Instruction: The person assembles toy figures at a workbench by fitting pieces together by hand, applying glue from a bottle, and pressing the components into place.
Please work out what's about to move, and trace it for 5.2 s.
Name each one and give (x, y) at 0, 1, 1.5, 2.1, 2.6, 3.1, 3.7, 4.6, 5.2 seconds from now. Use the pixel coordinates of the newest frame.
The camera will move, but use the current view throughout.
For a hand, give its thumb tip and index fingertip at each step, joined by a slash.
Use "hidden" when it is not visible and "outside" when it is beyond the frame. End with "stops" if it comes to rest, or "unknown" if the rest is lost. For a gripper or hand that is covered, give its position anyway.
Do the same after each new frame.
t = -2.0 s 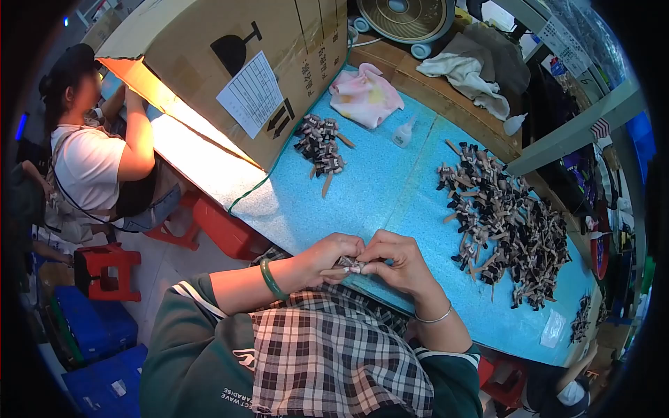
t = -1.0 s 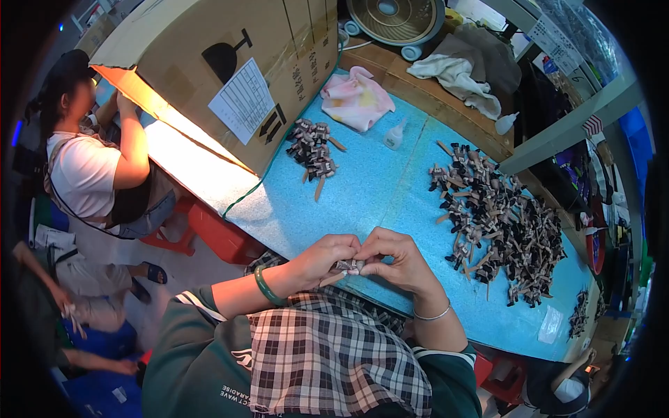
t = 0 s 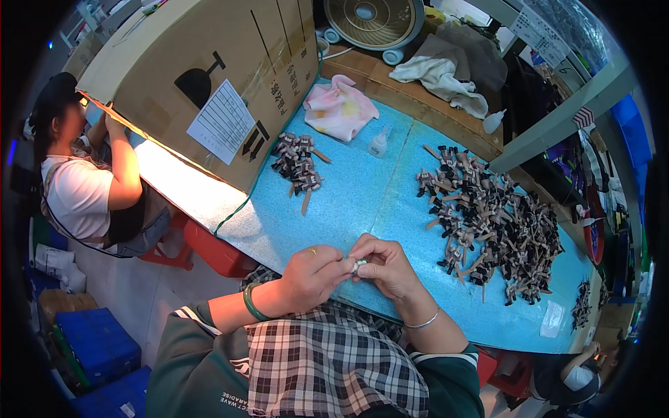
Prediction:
toy figure with tan sword: (355, 266) (349, 262) (350, 261) (349, 261) (334, 259) (336, 273) (335, 277) (280, 164) (278, 166)
left hand: (349, 274)/(350, 263) (341, 246)/(342, 246) (342, 246)/(343, 245) (342, 247)/(343, 244) (337, 247)/(341, 252) (341, 262)/(346, 266) (338, 262)/(347, 266) (279, 176)/(273, 154) (351, 242)/(351, 217)
right hand: (357, 270)/(352, 258) (355, 258)/(346, 256) (355, 256)/(346, 255) (354, 256)/(345, 255) (353, 260)/(352, 247) (349, 280)/(348, 270) (346, 281)/(346, 275) (409, 225)/(418, 209) (392, 234)/(391, 213)

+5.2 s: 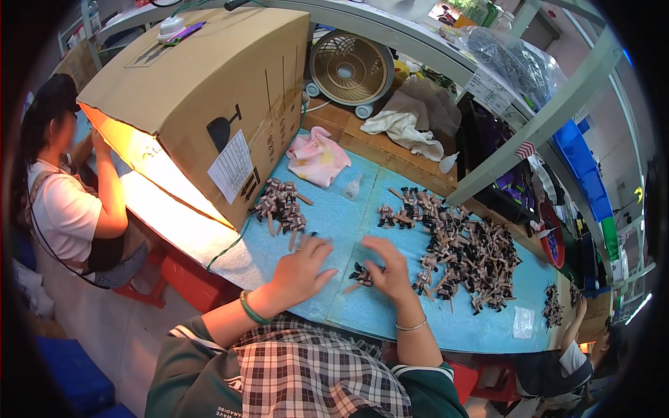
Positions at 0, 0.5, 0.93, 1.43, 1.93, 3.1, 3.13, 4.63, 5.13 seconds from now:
toy figure with tan sword: (362, 276) (360, 294) (284, 281) (302, 259) (293, 262) (317, 278) stops
toy figure with tan sword: hidden (297, 246) (323, 249) (384, 276) stops
small white glue bottle: (352, 188) (352, 188) (352, 188) (352, 188) (348, 229) (366, 315) stops
left hand: (332, 272)/(332, 251) (350, 298)/(354, 285) (293, 292)/(290, 274) (307, 270)/(310, 258) (296, 270)/(296, 254) (320, 285)/(321, 272) stops
right hand: (366, 264)/(364, 246) (356, 237)/(348, 225) (342, 254)/(337, 248) (378, 223)/(385, 202) (345, 237)/(346, 215) (358, 320)/(370, 309) stops

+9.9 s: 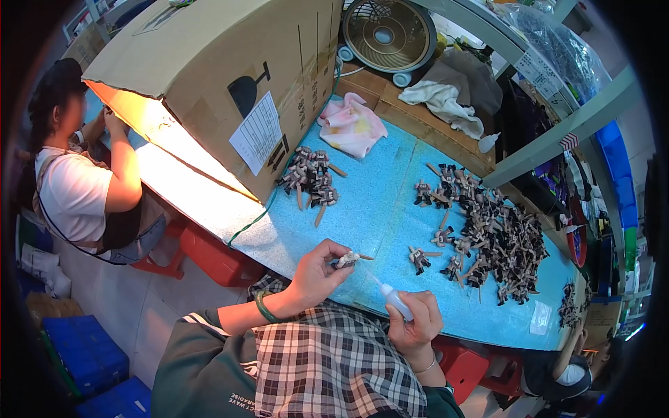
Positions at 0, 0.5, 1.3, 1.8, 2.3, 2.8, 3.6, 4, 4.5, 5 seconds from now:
toy figure with tan sword: (347, 259) (345, 258) (257, 250) (185, 258) (186, 274) (218, 266) (325, 266) (344, 267) (354, 262) (353, 264)
small white glue bottle: (396, 301) (413, 297) (390, 179) stops
small gray toy part: hidden hidden hidden hidden hidden (202, 192) (325, 270) (347, 271) (356, 261) (357, 264)
left hand: (349, 270)/(348, 254) (347, 268)/(346, 251) (267, 254)/(258, 244) (194, 263)/(183, 258) (195, 273)/(183, 269) (225, 267)/(215, 262) (324, 272)/(320, 259) (339, 273)/(338, 260) (345, 268)/(348, 247) (351, 275)/(349, 257)
right hand: (388, 303)/(400, 295) (402, 292)/(417, 281) (407, 206)/(407, 184) (231, 144)/(234, 137) (265, 103)/(271, 106) (202, 193)/(203, 189) (335, 282)/(329, 276) (355, 283)/(349, 275) (368, 272)/(363, 267) (358, 261)/(359, 261)

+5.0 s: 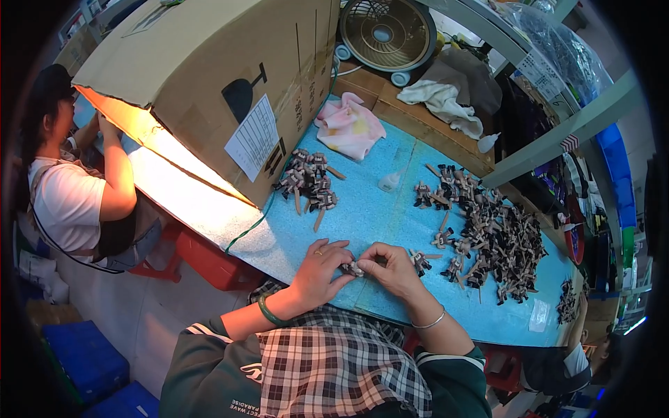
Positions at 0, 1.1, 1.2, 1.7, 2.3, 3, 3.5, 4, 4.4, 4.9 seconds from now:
toy figure with tan sword: (353, 269) (344, 255) (345, 255) (339, 253) (340, 255) (341, 260) (341, 259) (342, 257) (338, 257) (336, 283)
small gray toy part: (358, 269) (347, 249) (347, 250) (341, 248) (340, 253) hidden hidden (342, 257) (339, 255) (337, 273)
left hand: (351, 279)/(350, 262) (338, 261)/(339, 246) (336, 260)/(339, 247) (330, 261)/(340, 254) (332, 262)/(334, 258) (332, 264)/(337, 248) (338, 266)/(340, 243) (338, 267)/(338, 244) (338, 267)/(337, 245) (331, 272)/(347, 285)
right hand: (358, 265)/(360, 265) (354, 261)/(354, 250) (354, 261)/(353, 250) (353, 264)/(346, 254) (360, 266)/(349, 244) (351, 268)/(347, 242) (351, 271)/(348, 243) (350, 268)/(349, 243) (350, 270)/(349, 244) (360, 273)/(349, 252)

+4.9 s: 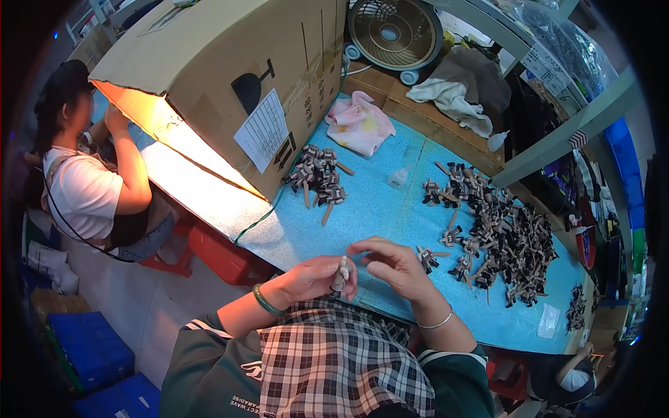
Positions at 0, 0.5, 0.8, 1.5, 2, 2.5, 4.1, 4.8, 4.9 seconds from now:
toy figure with tan sword: (341, 276) (348, 281) (354, 264) (362, 266) (341, 250) (342, 243) (365, 259) (349, 261) (350, 265)
small gray toy part: (343, 265) (352, 274) (359, 256) (363, 265) hidden hidden (366, 258) (357, 261) (357, 264)
left hand: (336, 264)/(352, 279) (346, 259)/(359, 285) (345, 252)/(352, 256) (353, 274)/(358, 263) (335, 257)/(339, 249) (339, 254)/(341, 242) (360, 269)/(363, 258) (345, 249)/(351, 249) (346, 253)/(351, 254)
right hand: (365, 267)/(355, 245) (356, 277)/(352, 267) (362, 263)/(361, 252) (363, 274)/(363, 259) (341, 256)/(338, 246) (343, 245)/(342, 237) (368, 262)/(365, 254) (365, 253)/(360, 243) (363, 261)/(358, 251)

